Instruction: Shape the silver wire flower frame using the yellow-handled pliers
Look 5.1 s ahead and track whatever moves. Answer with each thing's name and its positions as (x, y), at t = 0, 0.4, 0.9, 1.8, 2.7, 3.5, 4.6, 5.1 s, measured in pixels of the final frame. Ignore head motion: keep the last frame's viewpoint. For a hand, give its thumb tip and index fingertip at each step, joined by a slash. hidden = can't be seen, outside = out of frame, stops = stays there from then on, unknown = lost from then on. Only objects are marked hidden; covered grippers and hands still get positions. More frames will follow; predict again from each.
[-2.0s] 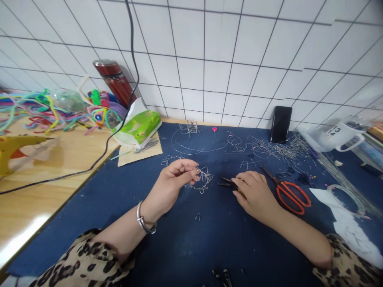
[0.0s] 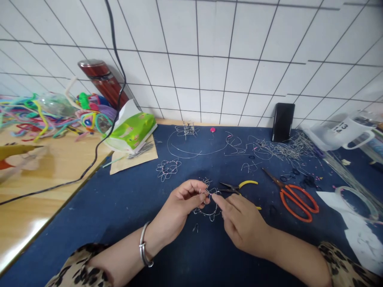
silver wire flower frame: (208, 203) (208, 204) (209, 205) (210, 205) (213, 211) (213, 214) (214, 216) (214, 220)
left hand: (206, 195)/(207, 189) (206, 195)/(207, 190) (206, 197)/(207, 192) (207, 198)/(207, 192) (211, 204)/(209, 203) (211, 207)/(210, 205) (213, 210)/(212, 207) (215, 215)/(211, 211)
right hand: (227, 215)/(213, 197) (228, 210)/(216, 193) (230, 207)/(219, 193) (225, 206)/(218, 191) (226, 209)/(222, 207) (224, 211)/(221, 209) (226, 208)/(224, 207) (226, 210)/(224, 208)

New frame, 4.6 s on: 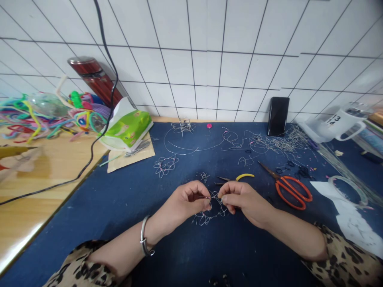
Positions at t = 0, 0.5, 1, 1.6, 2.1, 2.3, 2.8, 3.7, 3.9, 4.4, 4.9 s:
right hand: (223, 199)/(221, 198) (223, 201)/(221, 199) (225, 197)/(222, 193) (225, 207)/(209, 200) (226, 204)/(215, 199) (225, 202)/(217, 202) (228, 202)/(215, 202) (232, 184)/(238, 191) (223, 194)/(226, 194) (218, 211)/(221, 209) (222, 203)/(225, 202)

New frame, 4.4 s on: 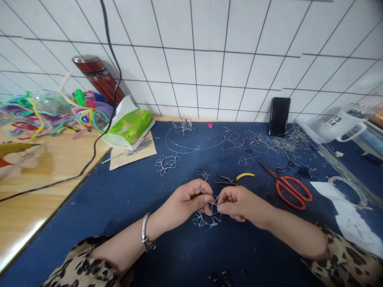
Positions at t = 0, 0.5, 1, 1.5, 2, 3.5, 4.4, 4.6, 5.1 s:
silver wire flower frame: (209, 212) (212, 207) (213, 206) (214, 202) (213, 203) (212, 202) (211, 205) stops
left hand: (212, 197)/(212, 198) (208, 196)/(209, 198) (209, 199)/(210, 194) (210, 203)/(211, 196) (209, 205)/(212, 194) (210, 207)/(214, 191) (207, 195)/(213, 188) (207, 198)/(212, 189) (208, 195)/(210, 185)
right hand: (219, 209)/(221, 207) (223, 201)/(226, 201) (223, 200)/(225, 200) (218, 202)/(222, 203) (220, 197)/(223, 198) (222, 195)/(224, 196) (222, 195)/(225, 197) (222, 195)/(226, 196) (224, 203)/(219, 204)

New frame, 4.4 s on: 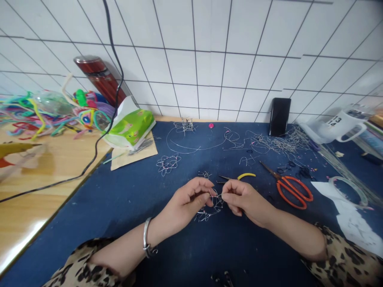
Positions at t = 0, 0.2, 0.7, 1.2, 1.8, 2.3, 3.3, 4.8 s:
silver wire flower frame: (212, 205) (213, 204) (212, 205) (211, 203) (212, 207) (212, 207) (211, 215) (209, 215)
left hand: (209, 194)/(214, 188) (209, 197)/(214, 188) (210, 195)/(211, 185) (210, 194)/(212, 185) (210, 193)/(216, 187) (211, 192)/(215, 192) (209, 207)/(213, 200) (207, 203)/(209, 194)
right hand: (224, 195)/(227, 196) (224, 195)/(227, 196) (226, 203)/(221, 203) (226, 211)/(215, 204) (226, 200)/(219, 189) (223, 199)/(219, 188) (219, 207)/(222, 210) (218, 211)/(217, 211)

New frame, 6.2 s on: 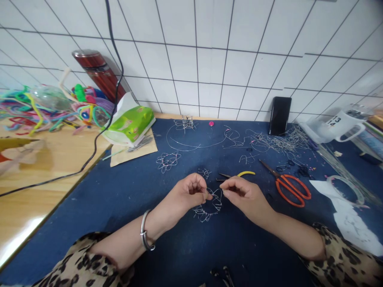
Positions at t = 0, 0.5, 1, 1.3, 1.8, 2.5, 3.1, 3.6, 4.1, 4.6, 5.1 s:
left hand: (207, 196)/(206, 190) (208, 196)/(207, 191) (210, 195)/(209, 191) (210, 194)/(209, 191) (211, 193)/(210, 191) (212, 201)/(212, 196) (210, 202)/(210, 199) (210, 203)/(210, 200) (210, 204)/(211, 200) (209, 200)/(210, 197) (210, 200)/(210, 198)
right hand: (227, 191)/(222, 189) (226, 193)/(221, 191) (228, 192)/(220, 185) (228, 192)/(223, 188) (226, 198)/(219, 197) (223, 203)/(217, 201) (224, 210)/(216, 204) (225, 218)/(216, 210) (228, 216)/(218, 209) (223, 204)/(219, 202) (226, 201)/(216, 202)

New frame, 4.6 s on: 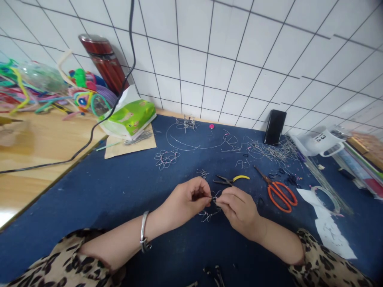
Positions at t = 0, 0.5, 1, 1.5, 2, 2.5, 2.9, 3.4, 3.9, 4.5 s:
left hand: (208, 199)/(210, 197) (209, 200)/(209, 198) (207, 200)/(209, 198) (208, 199)/(209, 197) (209, 199)/(210, 198) (209, 200)/(210, 198) (206, 201)/(212, 202) (210, 201)/(213, 205) (209, 200)/(212, 204) (210, 203)/(213, 207)
right hand: (221, 204)/(217, 202) (224, 201)/(214, 202) (226, 205)/(218, 202) (227, 218)/(217, 212) (224, 210)/(216, 207) (225, 210)/(219, 207) (226, 209)/(218, 204) (223, 207)/(216, 203) (224, 199)/(220, 197) (225, 202)/(218, 199)

